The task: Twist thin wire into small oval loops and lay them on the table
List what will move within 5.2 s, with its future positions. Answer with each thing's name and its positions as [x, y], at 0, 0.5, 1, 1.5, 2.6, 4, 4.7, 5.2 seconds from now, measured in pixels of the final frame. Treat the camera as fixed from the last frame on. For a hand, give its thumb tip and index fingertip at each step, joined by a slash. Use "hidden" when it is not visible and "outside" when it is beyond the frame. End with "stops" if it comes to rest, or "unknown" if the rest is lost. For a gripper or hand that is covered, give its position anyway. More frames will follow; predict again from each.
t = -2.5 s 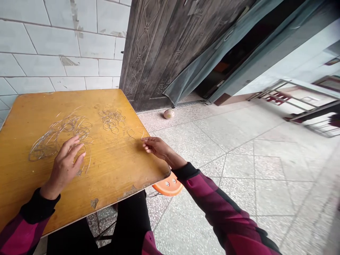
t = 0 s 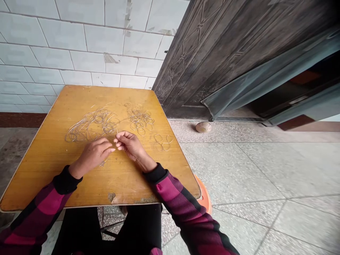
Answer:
thin silver wire: [116, 138] [127, 148] [119, 140] [112, 145] [116, 145] [113, 146] stops
left hand: [113, 148]/[112, 150] [99, 142]/[96, 140] [109, 145]/[110, 145] [107, 139]/[108, 144] [112, 144]/[113, 147] [111, 142]/[110, 143] [111, 144]/[111, 147] [111, 144]/[111, 147]
right hand: [116, 134]/[118, 136] [125, 132]/[128, 134] [122, 142]/[123, 144] [115, 148]/[114, 151] [118, 141]/[116, 138] [118, 143]/[109, 138] [116, 144]/[112, 145] [114, 144]/[113, 145]

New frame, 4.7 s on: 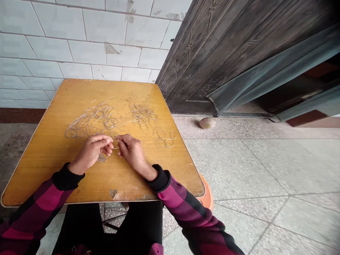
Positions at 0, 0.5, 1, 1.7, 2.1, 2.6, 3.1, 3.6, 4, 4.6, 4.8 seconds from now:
thin silver wire: [115, 144] [114, 142] [113, 143] [116, 153] [112, 157] [107, 146] [117, 152] [114, 157] [108, 143] [115, 142] [114, 142]
left hand: [112, 140]/[113, 143] [112, 140]/[112, 143] [110, 137]/[111, 136] [110, 137]/[111, 138] [112, 138]/[110, 141] [111, 139]/[109, 141] [110, 139]/[110, 138] [106, 137]/[105, 137] [106, 136]/[103, 137] [112, 140]/[113, 144] [112, 141]/[114, 146]
right hand: [118, 140]/[113, 141] [116, 140]/[114, 141] [117, 137]/[118, 139] [112, 141]/[111, 144] [113, 147]/[105, 142] [109, 153]/[100, 149] [113, 152]/[108, 145] [112, 154]/[103, 150] [115, 157]/[114, 153] [124, 142]/[116, 129] [125, 145]/[114, 134]

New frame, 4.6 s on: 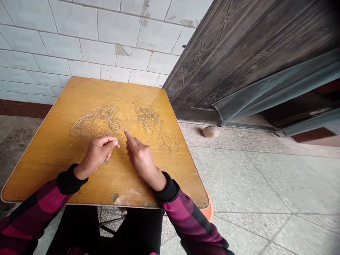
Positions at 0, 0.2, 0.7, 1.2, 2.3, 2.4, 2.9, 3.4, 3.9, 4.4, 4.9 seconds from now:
thin silver wire: [120, 144] [119, 144] [119, 147] [120, 149] [115, 144] [115, 144] [118, 142] [127, 141] [123, 148] [122, 153] [124, 152]
left hand: [118, 142]/[118, 146] [118, 143]/[118, 148] [117, 148]/[117, 156] [119, 150]/[117, 158] [112, 140]/[114, 142] [113, 140]/[114, 143] [117, 141]/[116, 139] [121, 150]/[122, 135] [121, 149]/[122, 152] [124, 154]/[121, 160] [126, 157]/[121, 164]
right hand: [129, 144]/[122, 131] [130, 148]/[119, 135] [127, 152]/[120, 143] [126, 153]/[122, 149] [118, 148]/[117, 145] [117, 148]/[116, 146] [124, 143]/[121, 140] [134, 138]/[130, 138] [129, 141]/[125, 140] [126, 146]/[123, 148] [126, 145]/[124, 148]

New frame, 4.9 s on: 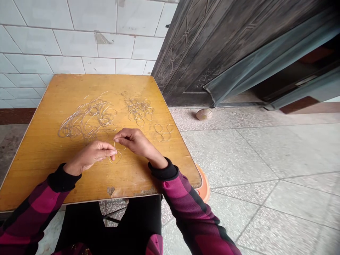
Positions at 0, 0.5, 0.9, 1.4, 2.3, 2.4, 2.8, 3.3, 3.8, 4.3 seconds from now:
thin silver wire: [114, 147] [112, 144] [108, 137] [106, 138] [102, 138] [102, 138] [105, 138] [108, 137] [111, 143] [111, 144]
left hand: [116, 152]/[113, 159] [115, 146]/[112, 152] [106, 136]/[104, 139] [106, 137]/[106, 140] [102, 135]/[101, 139] [102, 136]/[101, 139] [104, 137]/[103, 142] [106, 139]/[106, 144] [113, 148]/[112, 153] [114, 149]/[113, 153]
right hand: [116, 139]/[114, 143] [115, 137]/[114, 134] [112, 138]/[112, 142] [110, 142]/[107, 140] [106, 147]/[103, 142] [107, 147]/[102, 144] [109, 143]/[109, 148] [112, 134]/[112, 130] [113, 135]/[113, 138] [110, 136]/[111, 139]

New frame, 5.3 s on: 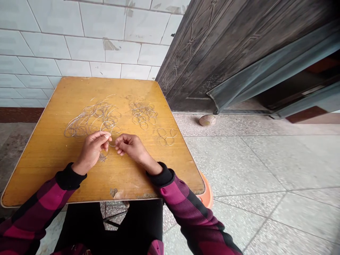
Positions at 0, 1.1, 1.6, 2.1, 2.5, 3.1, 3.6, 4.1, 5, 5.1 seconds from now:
thin silver wire: [109, 136] [110, 135] [110, 137] [110, 137] [110, 137] [110, 136] [111, 134] [157, 136] [152, 140] [152, 140]
left hand: [110, 136]/[110, 137] [109, 133]/[111, 138] [110, 137]/[109, 141] [108, 137]/[109, 141] [108, 137]/[110, 142] [109, 136]/[110, 141] [105, 132]/[109, 136] [110, 136]/[110, 136] [97, 129]/[98, 129] [95, 128]/[97, 128]
right hand: [114, 143]/[116, 144] [119, 141]/[112, 138] [117, 141]/[111, 143] [117, 139]/[115, 143] [118, 140]/[116, 145] [118, 139]/[117, 145] [119, 136]/[119, 141] [160, 140]/[156, 142] [154, 148]/[152, 148] [151, 151]/[148, 151]

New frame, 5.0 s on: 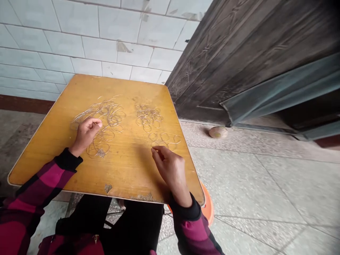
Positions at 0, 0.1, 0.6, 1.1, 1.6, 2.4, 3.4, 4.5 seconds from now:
thin silver wire strand: [103, 127] [101, 125] [102, 127] [97, 123] [93, 115] [106, 132] [113, 134] [115, 135]
left hand: [101, 124]/[101, 124] [99, 123]/[100, 123] [101, 123]/[102, 124] [96, 119]/[98, 121] [88, 115]/[89, 111] [106, 128]/[108, 129] [108, 133]/[111, 130] [111, 133]/[114, 137]
right hand: [154, 149]/[152, 149] [150, 151]/[148, 151] [112, 158]/[111, 160] [100, 154]/[100, 156] [126, 129]/[125, 129] [107, 144]/[107, 140] [118, 134]/[118, 133] [116, 134]/[116, 137]

